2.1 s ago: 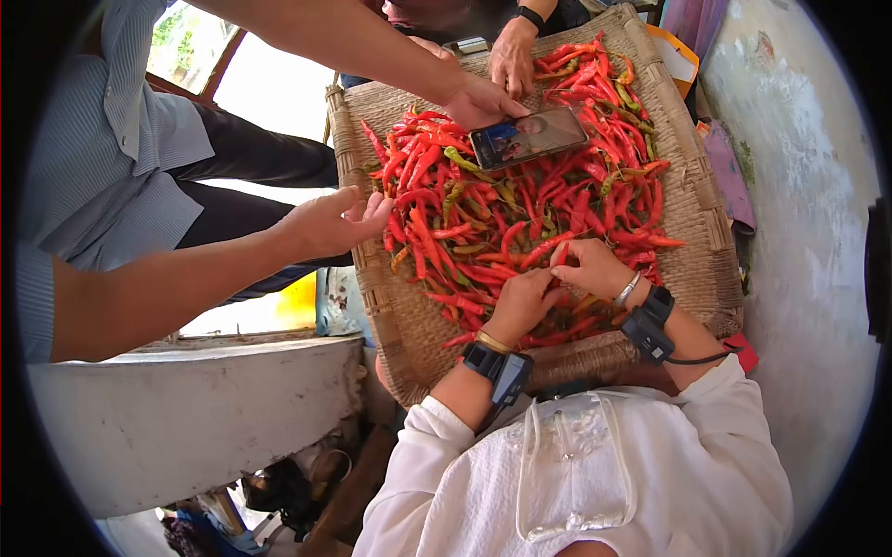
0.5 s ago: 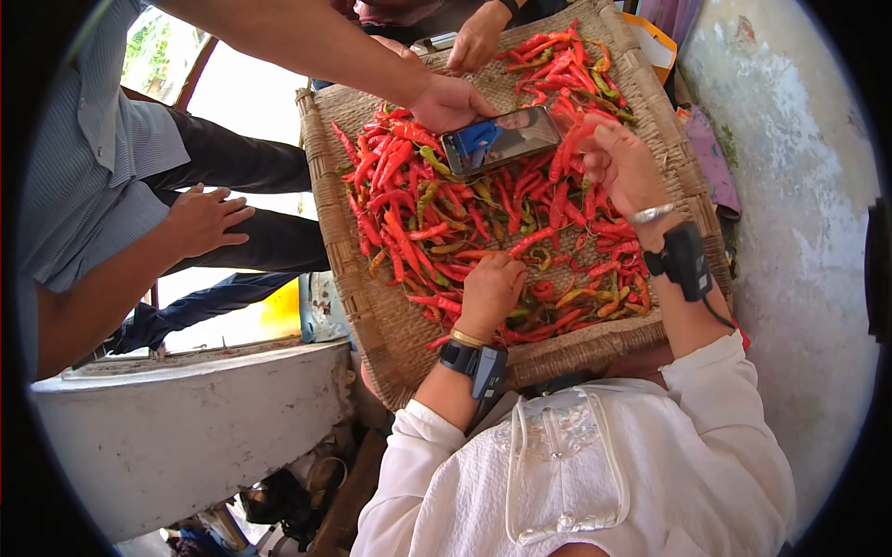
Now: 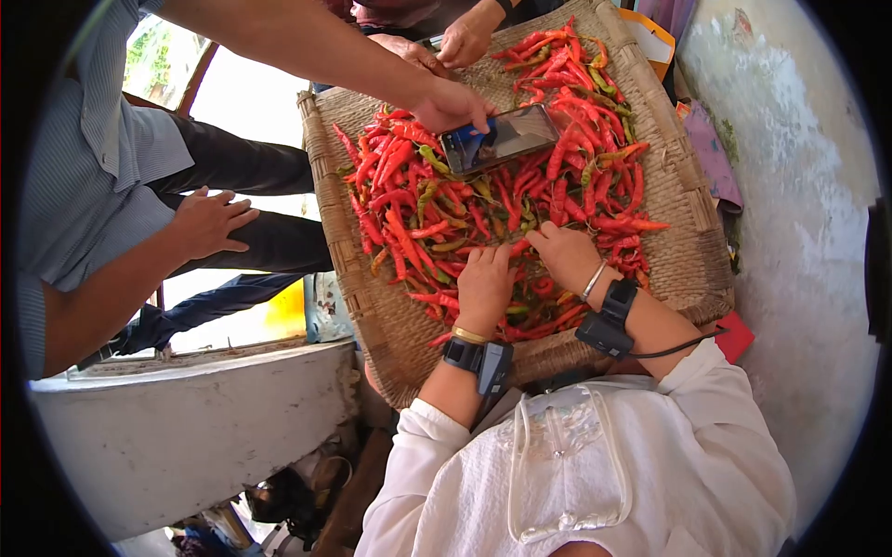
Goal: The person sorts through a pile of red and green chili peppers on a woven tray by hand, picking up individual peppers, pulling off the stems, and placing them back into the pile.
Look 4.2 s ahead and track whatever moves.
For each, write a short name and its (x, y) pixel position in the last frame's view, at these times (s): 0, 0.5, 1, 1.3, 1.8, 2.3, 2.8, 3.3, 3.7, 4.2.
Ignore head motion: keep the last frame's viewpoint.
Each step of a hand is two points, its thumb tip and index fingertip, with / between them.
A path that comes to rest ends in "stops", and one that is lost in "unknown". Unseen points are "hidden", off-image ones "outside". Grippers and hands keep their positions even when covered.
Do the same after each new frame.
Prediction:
slender red chili pepper: (519, 248) (530, 255) (544, 263) (556, 228) hidden hidden hidden hidden hidden hidden
orange chili pepper: hidden hidden hidden (478, 252) (497, 255) (482, 257) (482, 257) (482, 257) (482, 257) hidden
plump red chili pepper: hidden hidden hidden hidden hidden (509, 277) (518, 265) (522, 261) (512, 257) hidden
left hand: (514, 269)/(510, 252) (512, 268)/(507, 256) (529, 271)/(527, 253) (524, 269)/(522, 258) (479, 276)/(484, 261) (484, 279)/(486, 264) (525, 274)/(519, 254) (532, 273)/(525, 256) (526, 264)/(519, 258) (499, 249)/(510, 236)
right hand: (546, 256)/(538, 242) (556, 254)/(557, 249) (554, 271)/(556, 258) (584, 227)/(580, 224) (541, 260)/(540, 244) (537, 301)/(538, 284) (552, 262)/(540, 248) (537, 267)/(532, 270) (548, 242)/(549, 250) (596, 152)/(590, 136)

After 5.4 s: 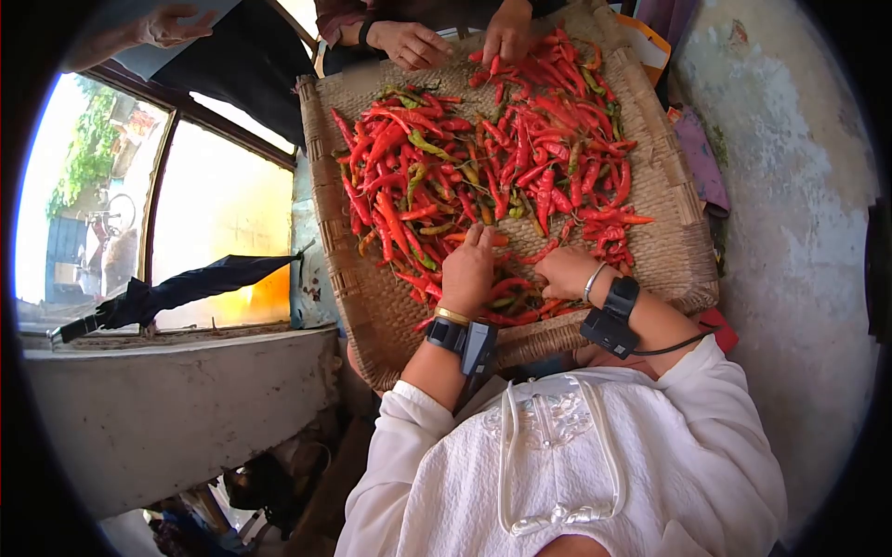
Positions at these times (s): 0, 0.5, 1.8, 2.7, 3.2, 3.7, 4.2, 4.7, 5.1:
yellow-green chili pepper: hidden hidden hidden (560, 241) (548, 155) (522, 140) stops
left hand: (493, 254)/(492, 231) (502, 246)/(497, 238) (509, 309)/(496, 293) (503, 230)/(496, 234) (506, 252)/(500, 246) (510, 252)/(505, 247) (527, 250)/(521, 213) (510, 236)/(503, 230) (509, 248)/(505, 239)
right hand: (551, 292)/(550, 280) (544, 254)/(548, 241) (578, 306)/(577, 300) (557, 220)/(556, 222) (550, 132)/(551, 148) (555, 172)/(553, 157) (549, 234)/(547, 224) (604, 106)/(589, 93) (555, 203)/(561, 186)

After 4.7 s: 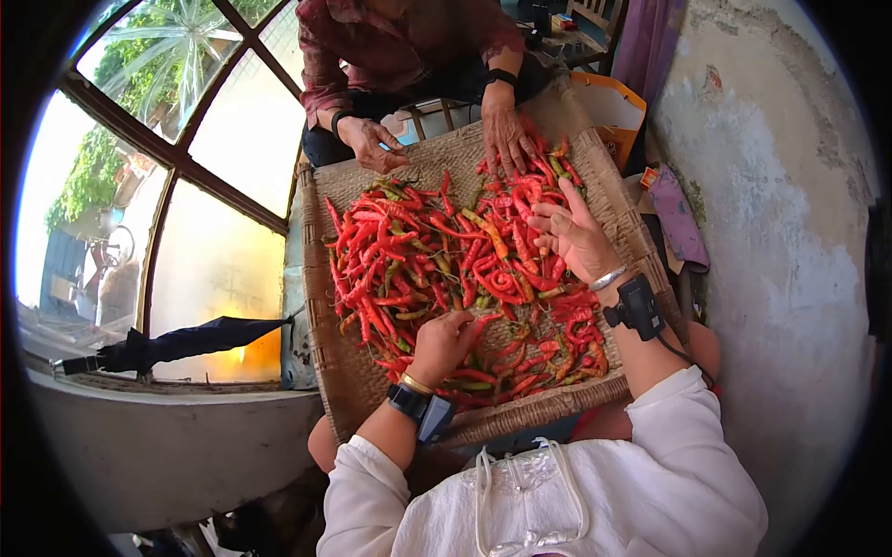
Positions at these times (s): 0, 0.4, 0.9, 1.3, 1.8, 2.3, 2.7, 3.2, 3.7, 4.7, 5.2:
red chili pepper: hidden hidden hidden hidden hidden (493, 288) (523, 262) hidden hidden hidden hidden
left hand: (476, 324)/(471, 318) (478, 334)/(474, 324) (492, 332)/(489, 322) (494, 338)/(490, 339) (483, 347)/(485, 336) (492, 340)/(499, 322) (499, 360)/(500, 352) (497, 370)/(499, 359) (505, 353)/(505, 338) (476, 345)/(472, 334) (494, 340)/(488, 314)
right hand: (560, 201)/(551, 184) (520, 291)/(526, 274) (500, 299)/(503, 297) (495, 317)/(492, 314) (502, 300)/(500, 291) (492, 293)/(493, 300) (519, 253)/(518, 260) (528, 292)/(538, 279) (485, 326)/(500, 330) (520, 310)/(528, 291) (504, 327)/(506, 316)

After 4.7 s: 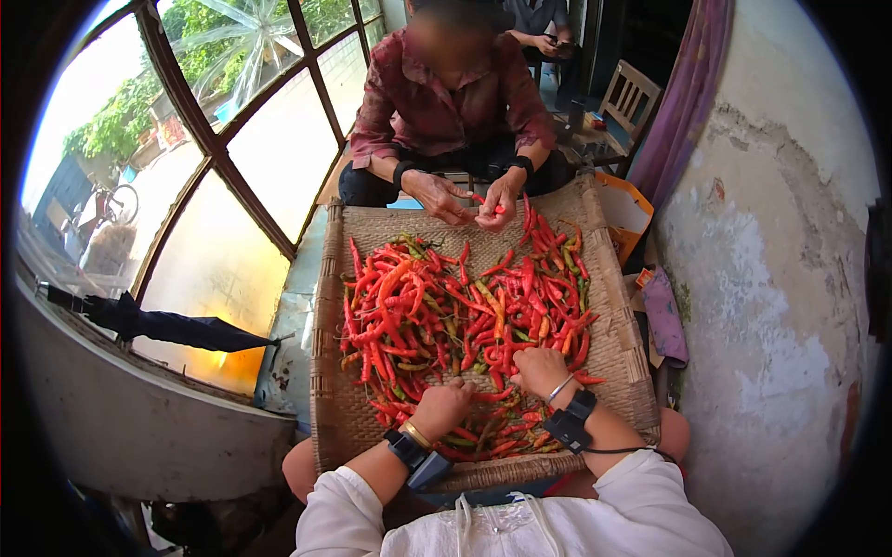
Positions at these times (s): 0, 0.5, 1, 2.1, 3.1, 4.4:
left hand: (469, 404)/(467, 393) (490, 401)/(488, 377) (486, 415)/(484, 405) (482, 388)/(487, 370) (484, 398)/(484, 379) (473, 417)/(474, 404)
right hand: (513, 380)/(524, 364) (499, 392)/(502, 383) (540, 313)/(536, 302) (507, 362)/(499, 371) (510, 374)/(515, 369) (514, 362)/(511, 357)

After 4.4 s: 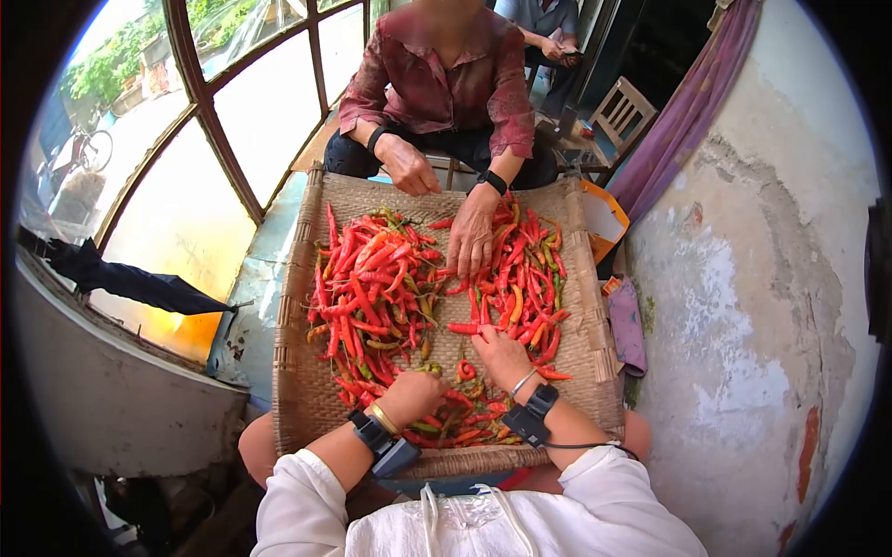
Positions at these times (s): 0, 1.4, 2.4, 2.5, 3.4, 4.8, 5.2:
handful of red chili peppers: hidden hidden hidden hidden hidden (389, 265) (412, 271)
left hand: (441, 403)/(442, 390) (410, 380)/(405, 377) (435, 376)/(425, 374) (436, 369)/(429, 367) (415, 382)/(407, 377) (392, 291)/(368, 246) (404, 318)/(419, 279)
right hand: (487, 351)/(484, 345) (439, 411)/(440, 400) (435, 378)/(442, 373) (438, 373)/(444, 366) (466, 362)/(471, 352) (488, 328)/(481, 327) (484, 330)/(478, 328)

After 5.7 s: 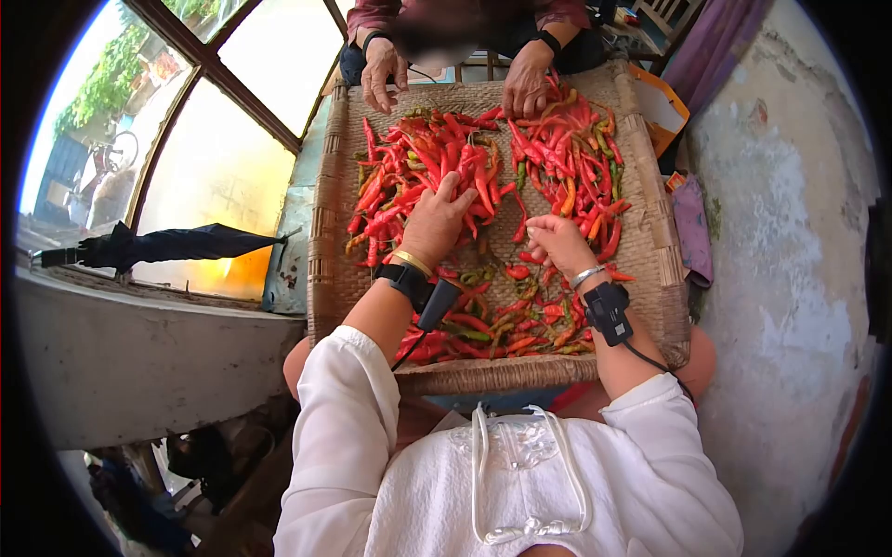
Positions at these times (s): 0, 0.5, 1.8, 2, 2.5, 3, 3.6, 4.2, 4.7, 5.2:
handful of red chili peppers: (463, 174) (485, 224) (500, 266) hidden hidden hidden hidden hidden hidden hidden
curved orange-red chili pepper: hidden hidden hidden (495, 262) (498, 274) (498, 263) (537, 234) hidden hidden hidden
left hand: (453, 216)/(472, 190) (492, 286)/(511, 261) (484, 265)/(477, 240) (486, 274)/(480, 248) (488, 286)/(486, 270) (495, 272)/(495, 247) (502, 310)/(509, 299) (503, 304)/(497, 294) (519, 289)/(509, 293) (498, 270)/(493, 258)
right hand: (528, 228)/(525, 225) (518, 238)/(519, 239) (532, 227)/(535, 218) (502, 275)/(508, 259) (524, 278)/(516, 271) (518, 263)/(523, 257) (552, 223)/(535, 224) (506, 276)/(519, 273) (508, 260)/(507, 260) (513, 247)/(516, 242)

